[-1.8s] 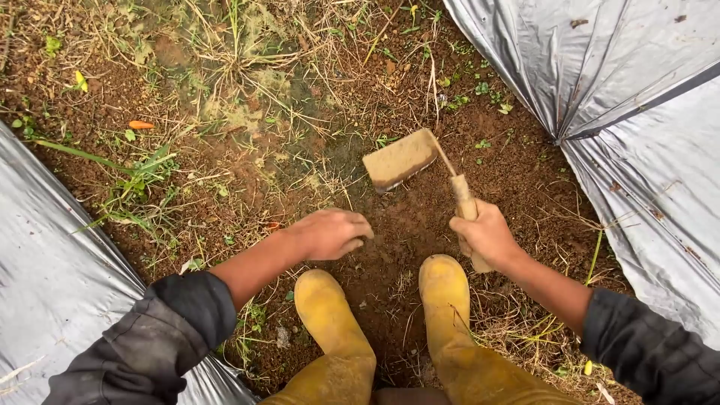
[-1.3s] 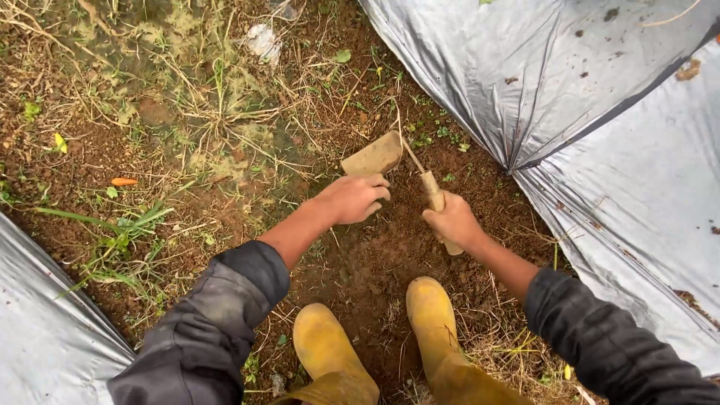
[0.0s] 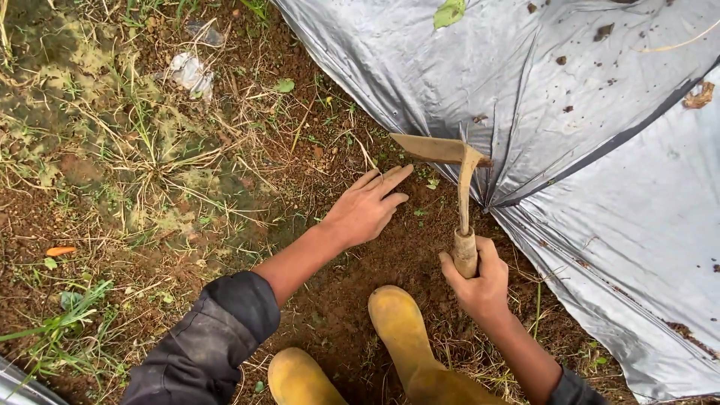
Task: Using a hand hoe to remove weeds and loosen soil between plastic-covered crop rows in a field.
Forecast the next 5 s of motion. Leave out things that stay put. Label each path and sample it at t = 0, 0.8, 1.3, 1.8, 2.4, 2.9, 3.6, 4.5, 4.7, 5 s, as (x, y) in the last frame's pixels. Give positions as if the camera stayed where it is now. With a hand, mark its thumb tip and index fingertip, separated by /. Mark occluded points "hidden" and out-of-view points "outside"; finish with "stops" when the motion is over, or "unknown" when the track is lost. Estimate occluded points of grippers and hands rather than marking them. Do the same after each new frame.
hand hoe with wooden handle: (464, 194) (449, 201) (461, 204) (428, 209) (441, 214) (423, 207) (491, 218) (467, 224) (463, 222) (457, 230)
left hand: (391, 210)/(407, 201) (364, 232)/(377, 225) (354, 244)/(366, 235) (348, 251)/(363, 240) (356, 253)/(374, 245) (355, 259)/(373, 254) (353, 265)/(373, 260) (348, 273)/(363, 268) (349, 273)/(364, 269) (354, 268)/(371, 262)
right hand: (445, 258)/(463, 247) (431, 270)/(448, 260) (441, 271)/(459, 262) (416, 276)/(430, 268) (431, 277)/(442, 277) (417, 271)/(424, 274) (466, 276)/(476, 284) (468, 275)/(474, 282) (451, 278)/(460, 283) (447, 285)/(455, 292)

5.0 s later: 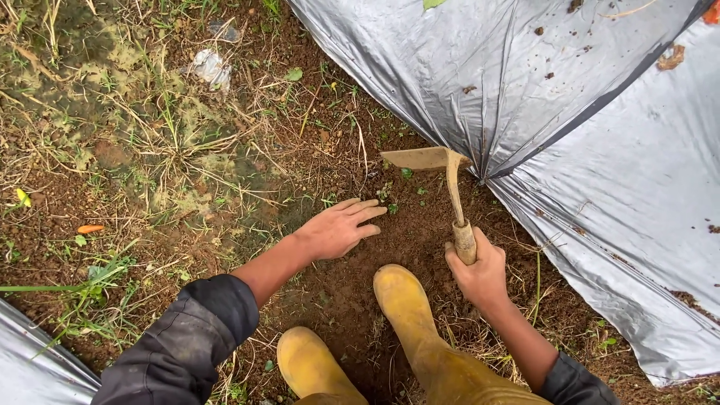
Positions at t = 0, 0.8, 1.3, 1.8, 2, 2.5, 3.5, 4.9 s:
hand hoe with wooden handle: (454, 195) (493, 194) (481, 202) (478, 198) (465, 179) (434, 165) (423, 167) (419, 180)
left hand: (358, 237)/(374, 232) (353, 228)/(380, 222) (344, 229)/(362, 223) (346, 230)/(362, 223) (346, 231)/(362, 222) (338, 237)/(359, 229) (360, 233)/(377, 231) (340, 241)/(359, 243)
right hand: (446, 247)/(454, 254) (475, 249)/(483, 254) (468, 258)/(476, 263) (468, 258)/(478, 263) (456, 233)/(468, 239) (430, 223)/(439, 226) (432, 225)/(439, 225) (430, 244)/(437, 246)

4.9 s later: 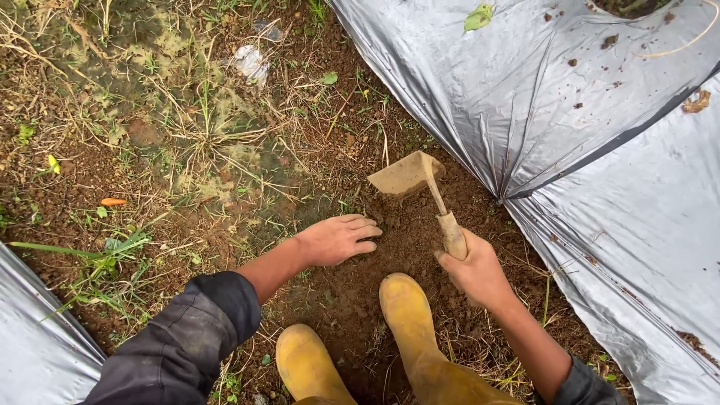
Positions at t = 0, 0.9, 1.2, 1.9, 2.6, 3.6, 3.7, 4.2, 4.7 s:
hand hoe with wooden handle: (435, 194) (420, 154) (395, 183) (407, 168) (425, 231) (391, 175) (394, 160) (427, 228) (466, 232)
left hand: (351, 244)/(368, 248) (339, 243)/(360, 247) (346, 245)/(366, 249) (325, 258)/(340, 260) (346, 273)/(364, 278) (317, 275)/(332, 268) (319, 274)/(334, 268) (335, 275)/(352, 274) (352, 272)/(371, 274)
right hand: (440, 257)/(447, 259) (426, 217)/(437, 219) (412, 244)/(414, 234) (398, 222)/(404, 221) (429, 280)/(431, 276) (403, 227)/(404, 222) (399, 216)/(400, 211) (434, 280)/(434, 276) (471, 284)/(471, 281)

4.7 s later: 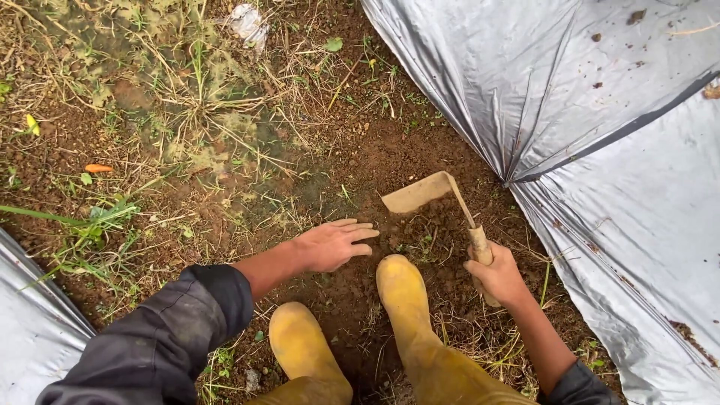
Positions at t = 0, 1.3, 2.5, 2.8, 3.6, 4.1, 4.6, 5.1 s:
hand hoe with wooden handle: (467, 214) (415, 180) (483, 211) (412, 156) (348, 191) (355, 197) (351, 198) (352, 206)
left hand: (349, 251)/(368, 253) (337, 267)/(355, 269) (323, 262)/(341, 259) (294, 254)/(310, 245) (318, 281)/(331, 276) (307, 292)/(321, 284) (307, 296)/(321, 289) (308, 301)/(324, 293)
right hand: (469, 266)/(469, 263) (419, 237)/(419, 230) (498, 266)/(497, 262) (423, 214)/(423, 212) (363, 245)/(365, 242) (372, 248)/(372, 244) (370, 251)/(370, 247) (371, 260)/(371, 256)

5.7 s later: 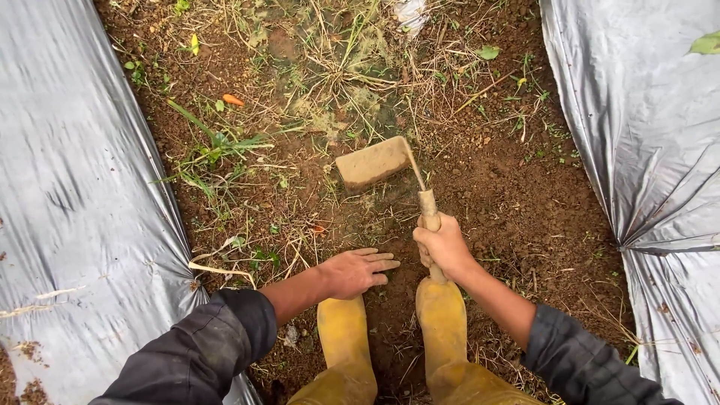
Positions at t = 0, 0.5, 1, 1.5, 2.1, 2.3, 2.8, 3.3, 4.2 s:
hand hoe with wooden handle: (420, 179) (427, 173) (439, 229) (385, 215) (466, 226) (507, 233) (531, 237) (442, 171) (559, 257)
left hand: (364, 287)/(381, 283) (364, 283)/(381, 281) (367, 289)/(383, 289) (361, 289)/(380, 288) (383, 274)/(399, 273) (404, 251)/(430, 266) (408, 254)/(433, 264) (387, 250)/(419, 259) (405, 261)/(423, 266)
right hand: (417, 236)/(421, 234) (416, 230)/(420, 228) (459, 280)/(464, 280) (413, 263)/(414, 263) (483, 276)/(489, 277) (512, 286)/(521, 290) (529, 294)/(543, 296) (452, 220)/(457, 221) (543, 313)/(544, 313)

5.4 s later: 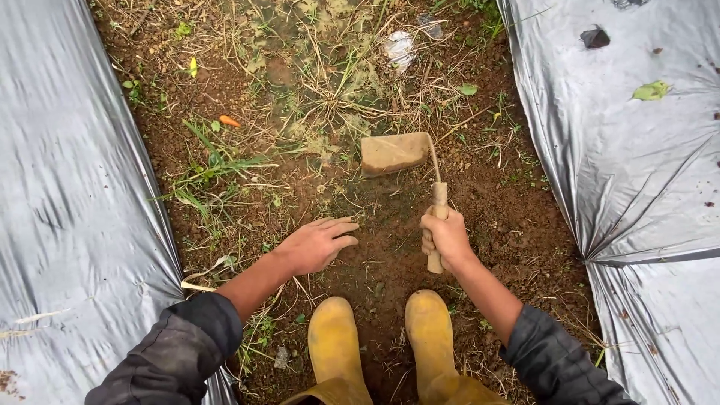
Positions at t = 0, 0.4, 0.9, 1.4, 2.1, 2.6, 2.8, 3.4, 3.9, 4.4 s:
hand hoe with wooden handle: (436, 171) (441, 174) (412, 189) (387, 171) (362, 102) (339, 164) (352, 144) (357, 179) (352, 182) (352, 197)
left hand: (337, 248)/(355, 245) (339, 249)/(355, 250) (327, 234)/(340, 242) (298, 228)/(318, 236) (313, 242)/(326, 232) (331, 274)/(341, 270) (339, 278)/(351, 277) (339, 275)/(346, 273) (352, 292)/(359, 288) (345, 279)/(357, 282)
right hand: (420, 223)/(423, 223) (421, 225)/(424, 224) (406, 242)/(408, 245) (427, 211)/(429, 210) (375, 157)/(372, 153) (372, 206)/(373, 205) (366, 198)/(368, 196) (388, 222)/(389, 221) (385, 224)/(388, 223) (390, 234)/(394, 234)

